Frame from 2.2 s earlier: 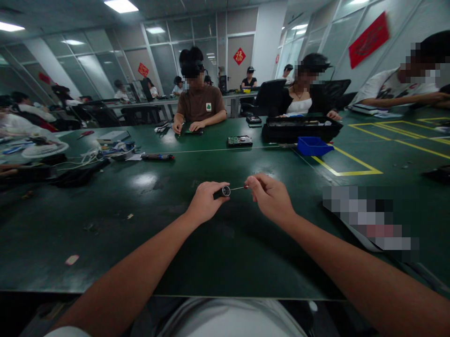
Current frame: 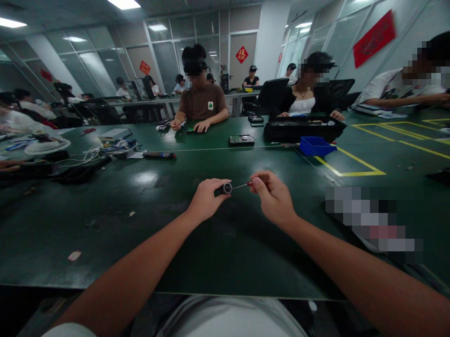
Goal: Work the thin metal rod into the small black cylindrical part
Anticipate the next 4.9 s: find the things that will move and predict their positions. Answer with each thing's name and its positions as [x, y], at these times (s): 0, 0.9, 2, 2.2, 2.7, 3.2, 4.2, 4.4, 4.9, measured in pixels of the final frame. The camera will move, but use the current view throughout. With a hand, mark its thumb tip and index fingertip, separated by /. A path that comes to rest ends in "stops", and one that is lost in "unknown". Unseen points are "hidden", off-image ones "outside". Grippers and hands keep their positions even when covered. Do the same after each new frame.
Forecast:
small round metal insert: [228, 188] [226, 187] [225, 186] [225, 188] [225, 186] [227, 188] [230, 201] [230, 201] hidden
left hand: [228, 194]/[232, 182] [226, 193]/[230, 180] [225, 193]/[228, 180] [224, 193]/[229, 182] [225, 193]/[228, 180] [225, 194]/[228, 182] [224, 189]/[224, 177] [231, 196]/[230, 191] [233, 205]/[232, 201]

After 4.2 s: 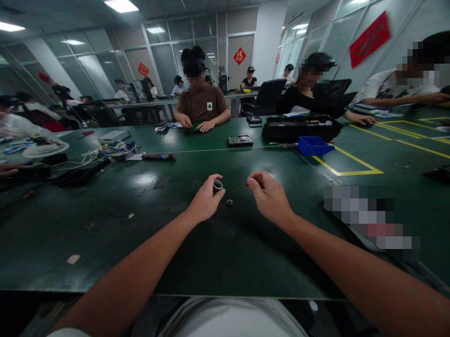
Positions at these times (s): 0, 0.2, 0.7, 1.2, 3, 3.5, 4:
small black cylindrical part with silver rim: [217, 186] [221, 195] hidden hidden hidden [32, 227] hidden
left hand: [223, 190]/[223, 177] [230, 196]/[229, 192] [232, 205]/[231, 202] [202, 170]/[203, 171] unknown

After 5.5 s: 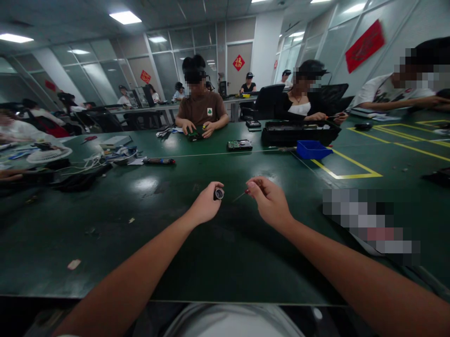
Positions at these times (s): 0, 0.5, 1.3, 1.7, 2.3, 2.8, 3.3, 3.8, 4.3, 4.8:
left hand: [219, 200]/[224, 186] [224, 200]/[227, 189] stops
right hand: [248, 183]/[245, 187] [247, 184]/[244, 183] [247, 184]/[240, 190] [246, 188]/[242, 188] [253, 177]/[250, 183] [252, 177]/[250, 182] [249, 181]/[247, 183] [245, 183]/[246, 188] [247, 182]/[247, 187] [241, 188]/[254, 198]

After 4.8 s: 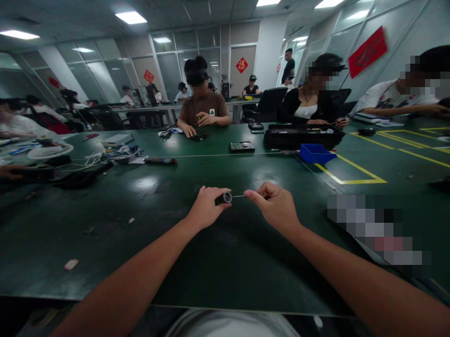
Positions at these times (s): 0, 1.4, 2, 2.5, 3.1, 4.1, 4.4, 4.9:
right hand: [245, 191]/[258, 202] [250, 187]/[246, 189] [251, 187]/[246, 188] [254, 182]/[252, 185] [254, 183]/[251, 186] [255, 182]/[253, 184] [255, 181]/[252, 185] [252, 188]/[247, 195]

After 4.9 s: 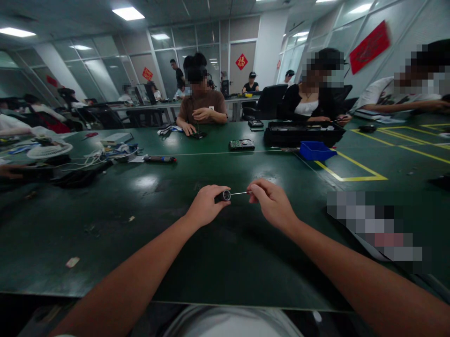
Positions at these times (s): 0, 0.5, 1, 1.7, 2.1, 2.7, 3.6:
small black cylindrical part with silver rim: [223, 197] [221, 195] [223, 194] [221, 196] [222, 195] [226, 196] [211, 189]
thin metal rod with red handle: [243, 193] [241, 193] [244, 190] [240, 192] [241, 190] [247, 182] [245, 185]
small round metal insert: [226, 196] [225, 194] [226, 193] [225, 196] [231, 203] [240, 215] hidden
left hand: [228, 202]/[231, 190] [227, 201]/[230, 190] [228, 200]/[231, 188] [227, 200]/[232, 188] [228, 201]/[230, 188] [228, 202]/[232, 190] [220, 190]/[219, 189]
right hand: [252, 185]/[247, 193] [250, 184]/[245, 192] [256, 176]/[253, 184] [248, 186]/[246, 187] [250, 184]/[247, 186] [263, 176]/[260, 178] [259, 178]/[256, 180]

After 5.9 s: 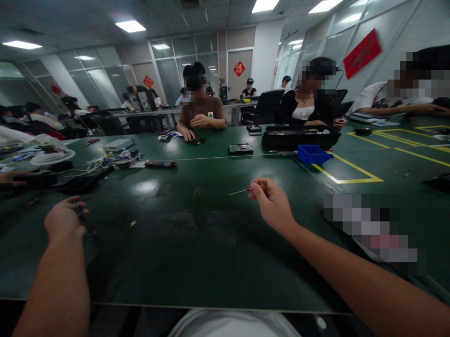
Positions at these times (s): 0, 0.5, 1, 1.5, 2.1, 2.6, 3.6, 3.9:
small black cylindrical part with silver rim: [79, 212] [77, 210] [83, 209] [146, 178] [218, 196] [220, 198] [219, 201] [221, 203]
thin metal rod with red handle: [242, 191] [242, 191] [241, 191] [237, 202] [241, 190] [240, 193] [239, 197] [240, 199]
left hand: [80, 206]/[78, 201] [74, 208]/[73, 202] [81, 202]/[79, 200] [156, 184]/[152, 172] [222, 203]/[225, 189] [224, 205]/[227, 192] [224, 206]/[227, 194] [224, 209]/[229, 196]
right hand: [252, 184]/[249, 186] [252, 184]/[250, 186] [251, 185]/[249, 187] [244, 190]/[242, 194] [255, 184]/[251, 184] [249, 188]/[246, 187] [247, 192]/[242, 191] [248, 190]/[242, 191]

